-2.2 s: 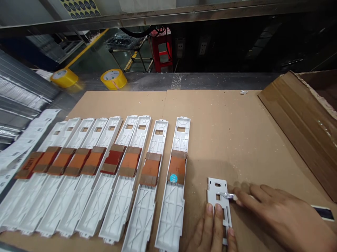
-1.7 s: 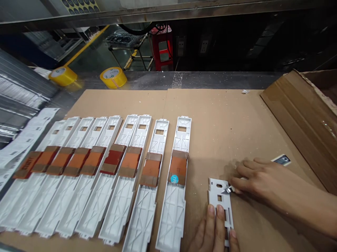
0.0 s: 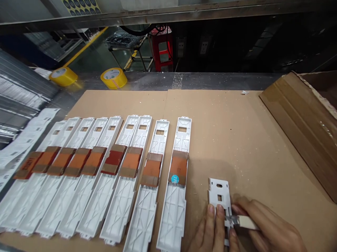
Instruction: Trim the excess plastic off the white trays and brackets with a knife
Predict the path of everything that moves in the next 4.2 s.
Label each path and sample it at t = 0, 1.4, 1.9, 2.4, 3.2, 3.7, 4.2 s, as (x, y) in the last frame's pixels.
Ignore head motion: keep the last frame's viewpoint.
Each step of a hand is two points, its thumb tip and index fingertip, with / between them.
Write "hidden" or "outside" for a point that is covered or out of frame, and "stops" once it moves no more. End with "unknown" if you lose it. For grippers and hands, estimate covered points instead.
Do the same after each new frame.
long metal trimming knife: (247, 223) (238, 207) (238, 207) (239, 207) (239, 207) hidden hidden
left hand: (223, 227)/(219, 210) (226, 230)/(228, 225) (226, 230)/(228, 224) (226, 230)/(227, 225) (227, 230)/(225, 223) stops
right hand: (246, 215)/(231, 201) (239, 217)/(240, 214) unknown

